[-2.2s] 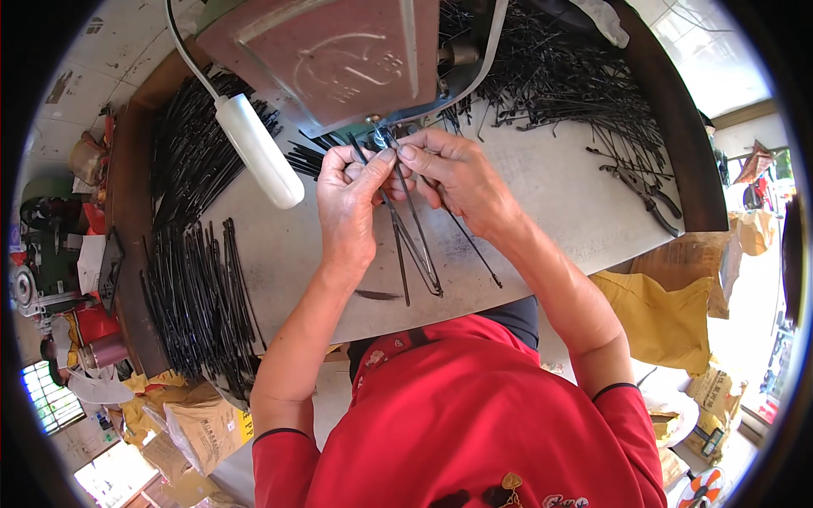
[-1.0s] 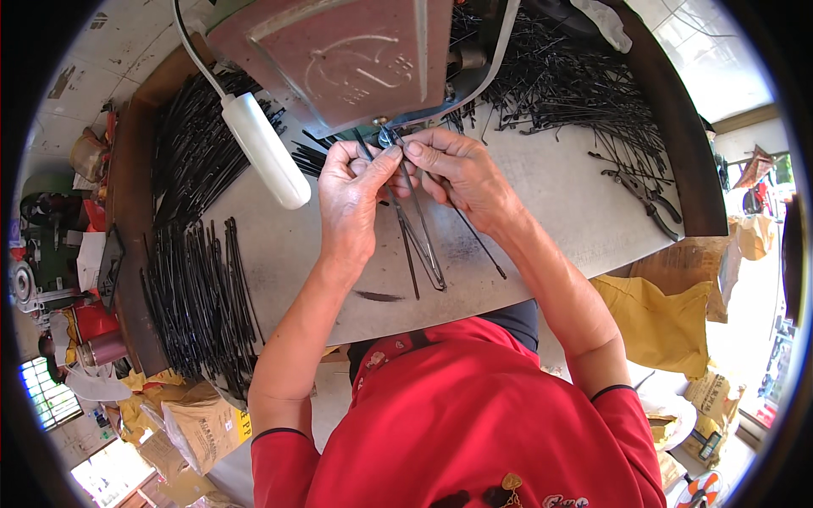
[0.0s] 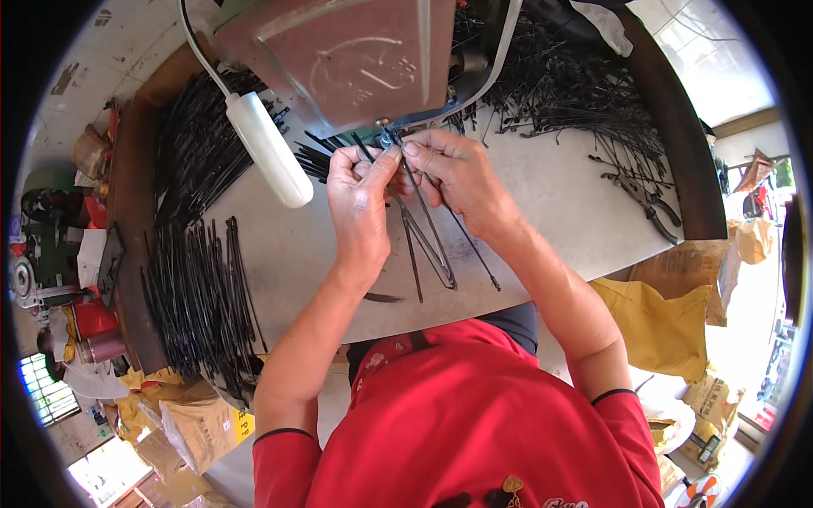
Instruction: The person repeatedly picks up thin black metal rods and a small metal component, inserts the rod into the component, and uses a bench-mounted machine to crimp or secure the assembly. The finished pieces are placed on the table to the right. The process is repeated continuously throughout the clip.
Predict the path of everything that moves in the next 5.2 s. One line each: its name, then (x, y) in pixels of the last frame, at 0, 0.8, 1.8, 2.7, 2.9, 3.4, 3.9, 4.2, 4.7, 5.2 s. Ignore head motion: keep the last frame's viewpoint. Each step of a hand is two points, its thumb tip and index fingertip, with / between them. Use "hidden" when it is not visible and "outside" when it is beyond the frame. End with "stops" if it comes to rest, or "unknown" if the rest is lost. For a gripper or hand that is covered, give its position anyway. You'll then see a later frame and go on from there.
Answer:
folding black umbrella rib assembly: (417, 229) (405, 234) (245, 263) stops
short black metal strut: hidden hidden (354, 193) (363, 154) (377, 148) (374, 149) (374, 152) (377, 154) stops
left hand: (395, 153)/(377, 157) (390, 151)/(373, 155) (317, 217)/(320, 198) (363, 173)/(365, 155) (372, 164)/(376, 147) (375, 164)/(375, 141) (371, 162)/(373, 139) (375, 161)/(377, 139) stops
right hand: (412, 150)/(399, 158) (409, 153)/(400, 166) (506, 138)/(513, 140) (419, 179)/(416, 165) (419, 168)/(419, 159) (430, 177)/(423, 163) (431, 176)/(419, 153) (429, 175)/(418, 150) stops

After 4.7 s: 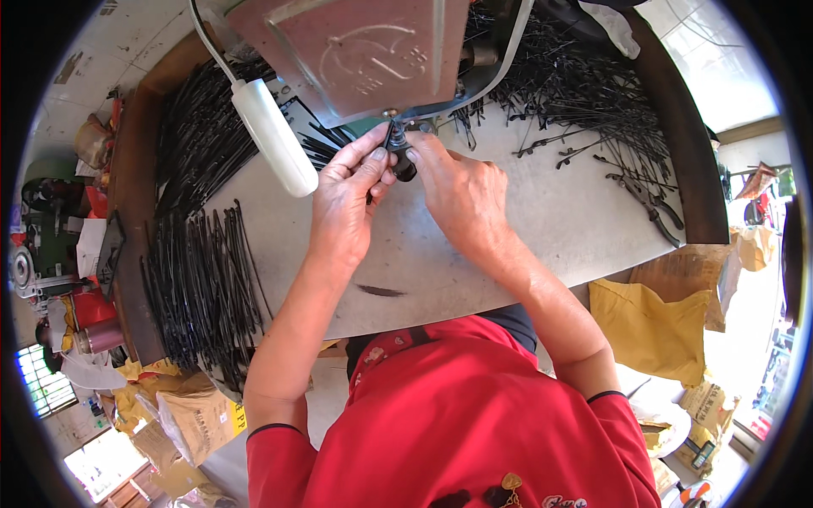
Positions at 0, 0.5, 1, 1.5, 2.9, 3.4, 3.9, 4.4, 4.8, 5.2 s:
short black metal strut: (384, 145) (387, 145) (388, 145) (391, 148) (389, 144) (385, 143) (366, 140) (404, 176) (465, 208) (450, 198)
thin hooked wire link: (401, 146) (402, 147) (403, 147) (403, 148) (403, 147) (401, 146) (403, 144) (427, 175) (470, 197) (446, 177)
left hand: (383, 151)/(385, 130) (384, 155)/(385, 133) (385, 154)/(386, 132) (388, 157)/(388, 135) (385, 157)/(386, 134) (381, 154)/(384, 134) (370, 151)/(379, 134) (391, 171)/(392, 167) (303, 190)/(305, 176) (218, 149)/(217, 140)
right hand: (429, 164)/(423, 143) (429, 169)/(420, 139) (430, 172)/(420, 139) (427, 168)/(421, 145) (429, 169)/(427, 152) (416, 159)/(418, 145) (426, 153)/(426, 149) (427, 180)/(421, 171) (468, 201)/(471, 197) (434, 280)/(424, 272)

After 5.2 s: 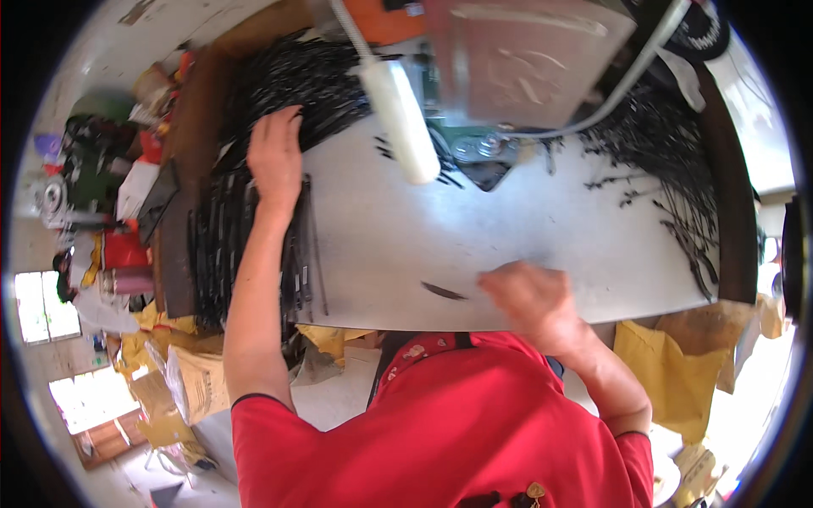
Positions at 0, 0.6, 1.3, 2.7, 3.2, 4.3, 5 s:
short black metal strut: (528, 216) (509, 198) (506, 186) (503, 184) (502, 182) (491, 168) (535, 149)
thin hooked wire link: (528, 196) (499, 160) (495, 177) (492, 188) (492, 187) hidden hidden
long black channel rib: hidden (442, 221) (456, 219) (459, 224) (463, 223) (459, 204) (437, 149)
left hand: (299, 121)/(301, 111) (462, 157)/(460, 142) (476, 157)/(475, 141) (479, 153)/(475, 140) (480, 154)/(477, 141) (465, 221)/(462, 192) (446, 146)/(434, 139)
right hand: (497, 291)/(492, 281) (508, 169)/(492, 172) (506, 161)/(496, 169) (500, 162)/(491, 161) (501, 162)/(492, 165) (481, 181)/(482, 180) (552, 147)/(535, 145)

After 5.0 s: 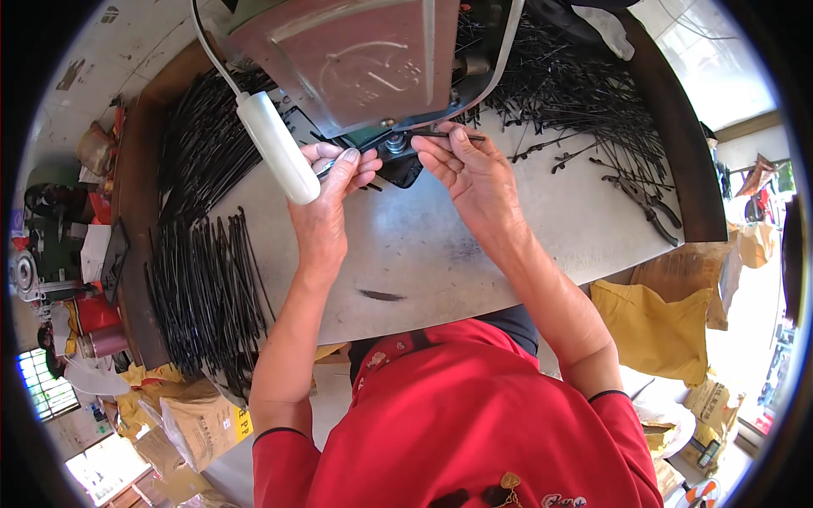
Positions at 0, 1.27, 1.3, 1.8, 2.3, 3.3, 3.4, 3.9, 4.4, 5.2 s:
short black metal strut: (445, 135) (444, 133) (444, 132) (436, 123) (340, 237) (381, 223) (380, 223) (382, 222) (382, 220) (420, 227)
long black channel rib: (343, 159) (359, 151) (359, 151) (355, 147) (344, 220) (371, 223) (370, 223) (371, 222) (372, 223) (399, 230)
long thin black rod: hidden hidden hidden (613, 167) (574, 167) (438, 229) (438, 228) (440, 227) (446, 222) (463, 234)
left hand: (351, 154)/(340, 150) (350, 149)/(348, 150) (349, 150)/(347, 150) (342, 146)/(323, 136) (298, 148)/(307, 142) (389, 147)/(388, 144) (387, 146)/(387, 142) (387, 145)/(388, 141) (388, 144)/(385, 139) (400, 163)/(390, 165)
right hand: (462, 128)/(445, 130) (459, 124)/(443, 131) (458, 123)/(442, 130) (463, 107)/(448, 110) (581, 171)/(572, 158) (410, 146)/(407, 158) (410, 146)/(406, 156) (409, 145)/(402, 153) (408, 142)/(401, 151) (424, 169)/(414, 172)

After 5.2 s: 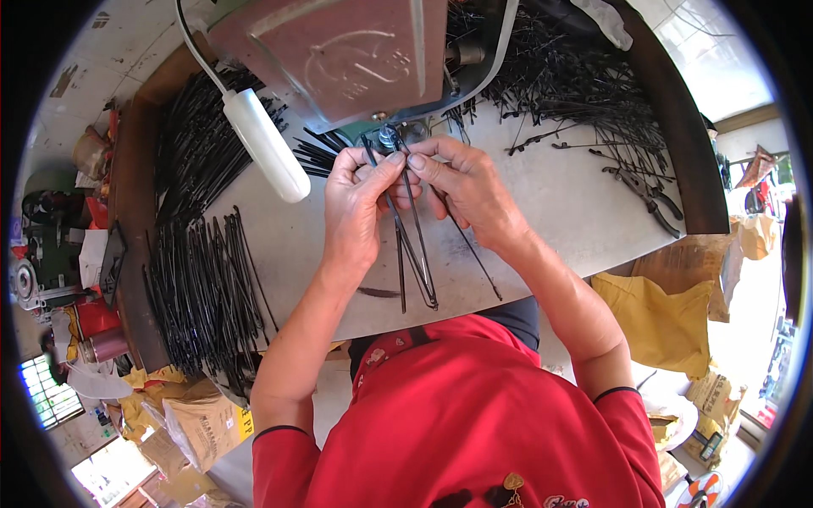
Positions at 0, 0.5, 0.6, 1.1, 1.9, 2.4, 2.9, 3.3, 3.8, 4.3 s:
long black channel rib: (395, 226) (406, 211) (405, 211) (391, 218) (248, 257) stops
long thin black rod: (460, 229) (459, 212) (453, 212) (450, 222) hidden hidden hidden hidden hidden hidden
short black metal strut: hidden hidden hidden hidden (335, 180) (374, 208) (353, 179) (364, 146) (377, 163) (378, 138)
thin hooked wire link: hidden hidden hidden hidden hidden (462, 159) (464, 154) (439, 165) (390, 162) (400, 147)
left hand: (395, 157)/(385, 160) (393, 140)/(379, 147) (392, 140)/(377, 148) (389, 138)/(372, 147) (309, 192)/(310, 175) (359, 216)/(362, 203) (351, 194)/(356, 179) (362, 160)/(366, 144) (374, 171)/(376, 153) (372, 150)/(372, 131)
right hand: (419, 163)/(409, 167) (413, 144)/(401, 152) (412, 146)/(400, 154) (408, 147)/(396, 157) (476, 132)/(489, 128) (492, 163)/(497, 156) (488, 161)/(488, 157) (436, 173)/(430, 170) (422, 176)/(403, 148) (420, 164)/(421, 148)

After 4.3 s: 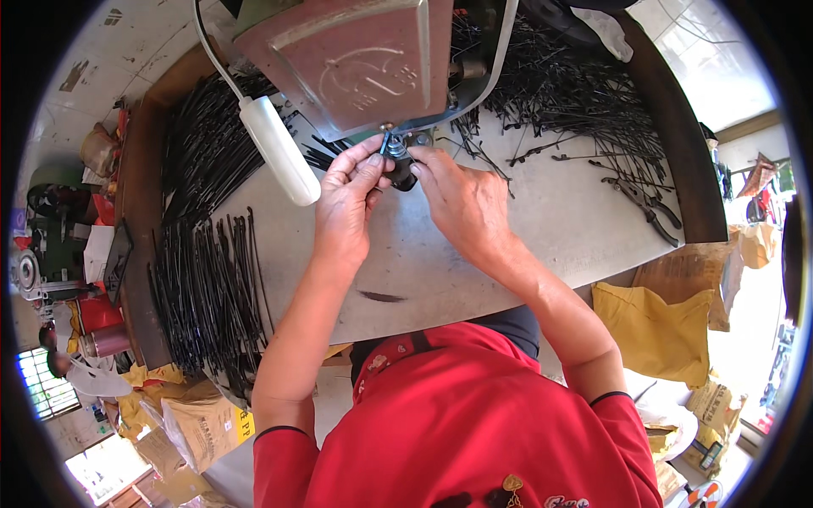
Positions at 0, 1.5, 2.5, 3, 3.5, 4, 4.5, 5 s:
short black metal strut: (384, 147) (387, 149) (374, 150) (406, 183) (460, 241) (456, 211) (419, 180) (420, 180)
thin hooked wire link: (405, 156) (402, 157) (409, 154) (426, 175) (431, 191) (435, 206) (401, 154) (404, 153)
left hand: (378, 158)/(378, 140) (383, 159)/(387, 143) (379, 153)/(386, 140) (387, 174)/(388, 173) (279, 137)/(281, 128) (275, 122)/(273, 114) (378, 158)/(377, 148) (385, 156)/(384, 144)
right hand: (424, 173)/(426, 157) (430, 181)/(417, 149) (422, 167)/(419, 158) (437, 191)/(431, 173) (466, 241)/(446, 203) (448, 224)/(449, 212) (409, 159)/(401, 167) (411, 159)/(401, 161)

